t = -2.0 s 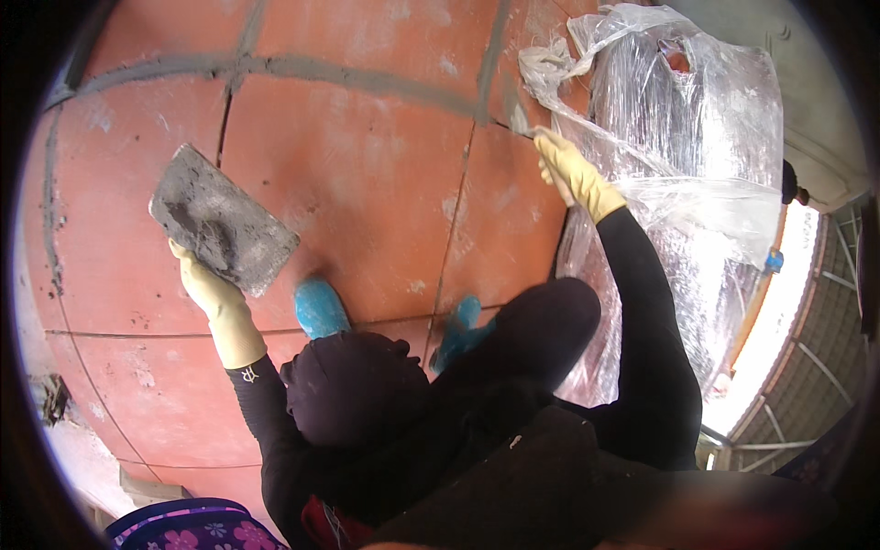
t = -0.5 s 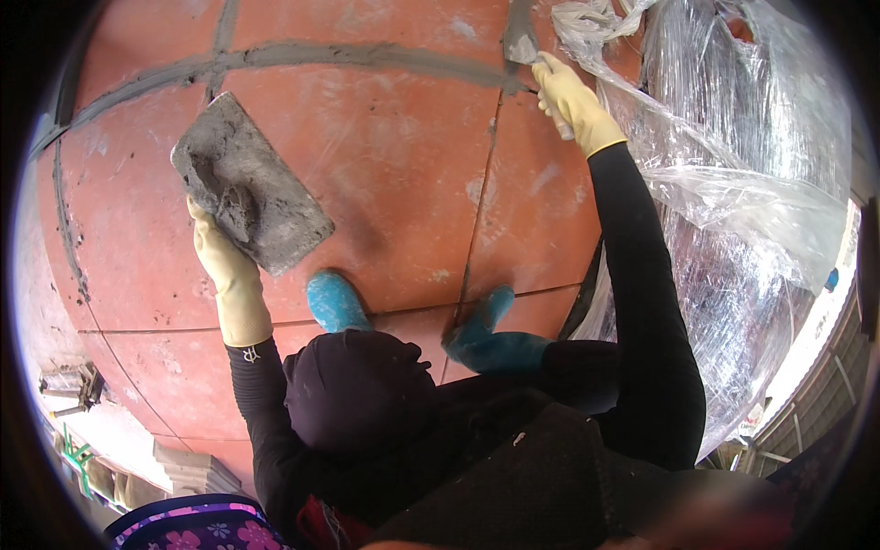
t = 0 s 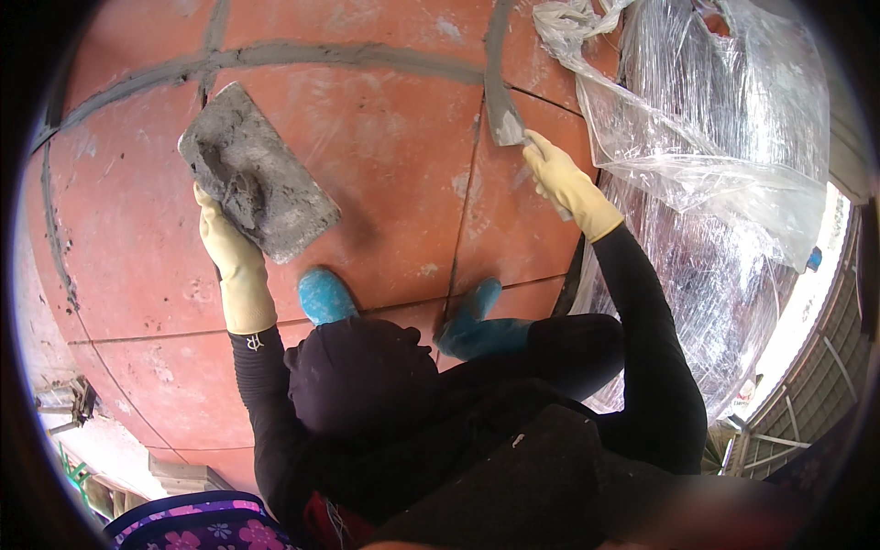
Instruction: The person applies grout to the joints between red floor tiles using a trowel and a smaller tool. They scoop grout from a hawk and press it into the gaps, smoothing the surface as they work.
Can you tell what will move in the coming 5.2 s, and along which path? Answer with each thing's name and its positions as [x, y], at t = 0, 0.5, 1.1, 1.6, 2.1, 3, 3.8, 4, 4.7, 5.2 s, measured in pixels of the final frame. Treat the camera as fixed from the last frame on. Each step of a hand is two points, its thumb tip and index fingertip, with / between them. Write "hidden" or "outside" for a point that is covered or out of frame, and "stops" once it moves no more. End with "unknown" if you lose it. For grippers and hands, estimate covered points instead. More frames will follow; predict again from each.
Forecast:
small pointed trowel with wooden handle: [514, 135] [510, 81] [477, 77] [521, 62] [504, 109] [511, 65] [527, 30] [515, 27] [509, 116] [513, 136]
left hand: [197, 186]/[213, 165] [189, 196]/[200, 175] [184, 193]/[202, 175] [190, 194]/[200, 174] [192, 188]/[215, 171] [190, 186]/[210, 168] [193, 189]/[207, 167] [190, 196]/[199, 176] [195, 188]/[218, 170] [193, 185]/[214, 166]
right hand: [528, 152]/[528, 136] [515, 95]/[520, 83] [484, 90]/[488, 82] [529, 76]/[533, 65] [509, 128]/[514, 113] [521, 76]/[524, 65] [534, 38]/[534, 36] [517, 32]/[518, 28] [516, 135]/[519, 119] [514, 154]/[519, 141]

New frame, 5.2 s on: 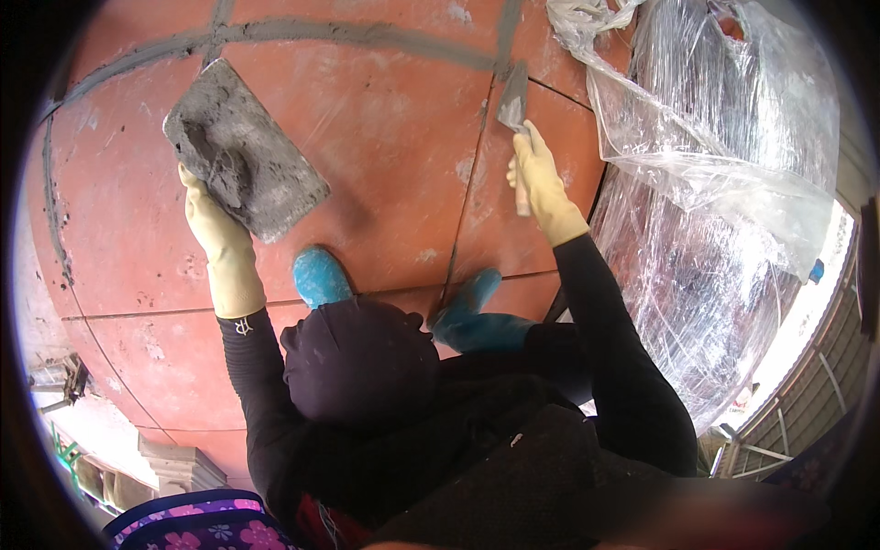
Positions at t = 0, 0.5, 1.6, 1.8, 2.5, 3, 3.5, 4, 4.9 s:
small pointed trowel with wooden handle: [516, 120] [510, 104] [512, 89] [508, 117] [496, 108] [496, 109] [505, 104] [501, 113] [494, 159]
right hand: [516, 139]/[523, 126] [514, 119]/[521, 111] [517, 109]/[523, 96] [513, 134]/[519, 120] [500, 127]/[508, 111] [498, 128]/[509, 112] [508, 128]/[519, 111] [504, 133]/[515, 116] [501, 183]/[507, 164]

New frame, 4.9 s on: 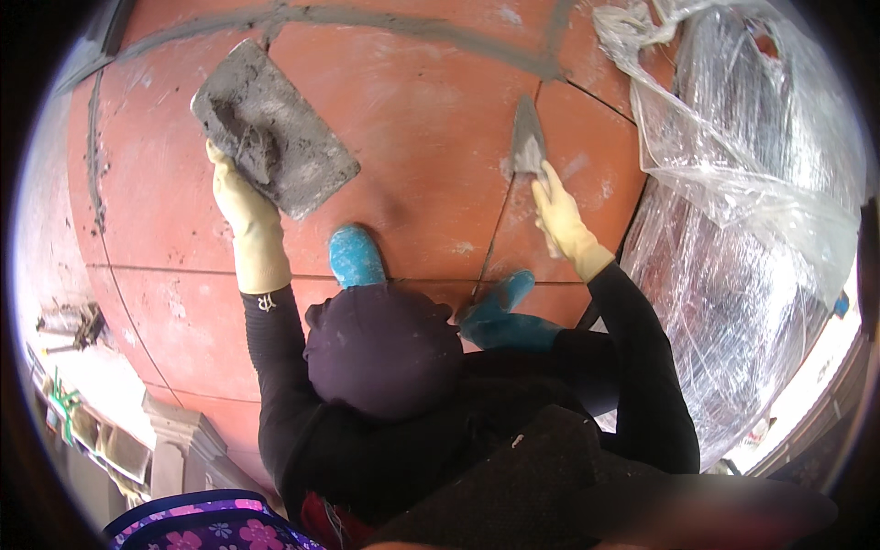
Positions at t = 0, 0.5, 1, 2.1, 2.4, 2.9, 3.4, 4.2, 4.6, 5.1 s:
rectangular hawk with grey grout: [272, 131] [273, 133] [270, 147] [283, 372] [287, 372] [284, 374] stops
small pointed trowel with wooden handle: [531, 162] [424, 18] [367, 26] outside outside [415, 6] [482, 21] [579, 67] [598, 90] [336, 85]
left hand: [210, 142]/[227, 121] [210, 148]/[236, 128] [209, 155]/[231, 139] [264, 414]/[255, 394] [276, 416]/[266, 398] [269, 417]/[261, 397] [261, 418]/[250, 396] stops
right hand: [536, 186]/[543, 168] [445, 29]/[442, 7] [385, 18]/[375, 5] outside outside [442, 8]/outside [519, 32]/[493, 11] [608, 84]/[588, 59] [618, 116]/[610, 83] [344, 102]/[350, 67]

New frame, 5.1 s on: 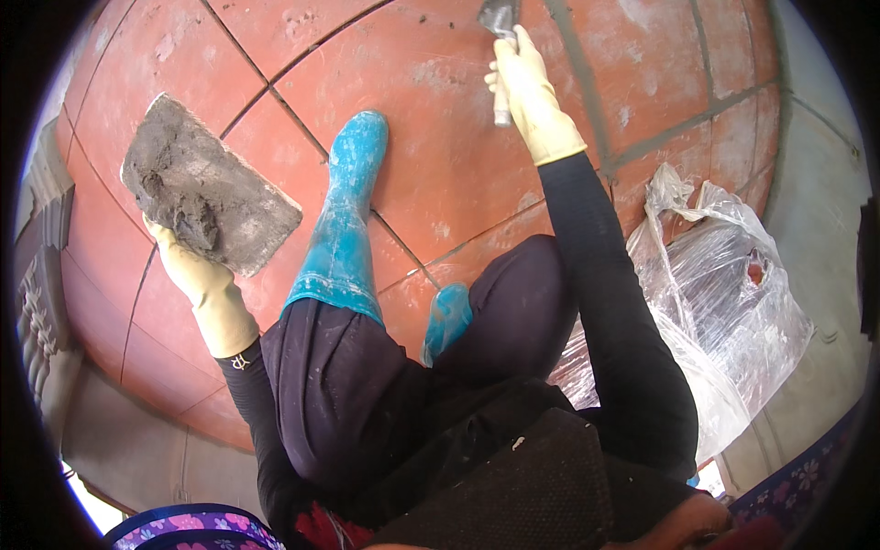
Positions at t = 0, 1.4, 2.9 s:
rectangular hawk with grey grout: [208, 187] [217, 165] [244, 128]
small pointed trowel with wooden handle: [500, 30] [531, 38] [569, 149]
left hand: [153, 216]/[157, 188] [154, 192]/[161, 161] [169, 145]/[180, 114]
right hand: [498, 45]/[516, 32] [525, 53]/[540, 46] [564, 164]/[574, 157]

